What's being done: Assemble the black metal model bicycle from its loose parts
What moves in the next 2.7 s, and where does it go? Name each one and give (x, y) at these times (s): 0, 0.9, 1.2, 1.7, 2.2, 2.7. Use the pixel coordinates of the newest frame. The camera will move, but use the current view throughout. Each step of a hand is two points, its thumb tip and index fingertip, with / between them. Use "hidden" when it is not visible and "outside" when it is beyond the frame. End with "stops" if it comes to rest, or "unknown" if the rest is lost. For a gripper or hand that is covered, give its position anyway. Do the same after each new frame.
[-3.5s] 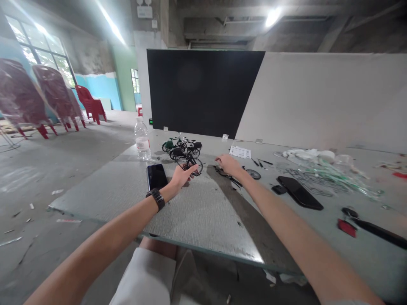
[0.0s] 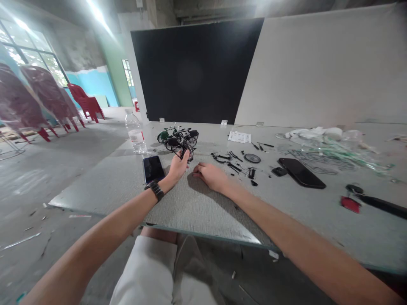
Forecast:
black model bicycle frame: (184, 152) (185, 151) (185, 151) (185, 152) (188, 152) (194, 155)
small black screwdriver: (196, 172) (208, 170) (208, 169) (208, 169) (209, 164) (212, 161)
left hand: (189, 150)/(189, 155) (189, 150)/(189, 155) (189, 151)/(189, 155) (189, 150)/(189, 156) (194, 151)/(193, 156) (198, 155)/(198, 159)
right hand: (195, 174)/(193, 175) (206, 169)/(200, 170) (206, 169)/(200, 170) (208, 168)/(200, 169) (206, 163)/(200, 164) (206, 158)/(201, 159)

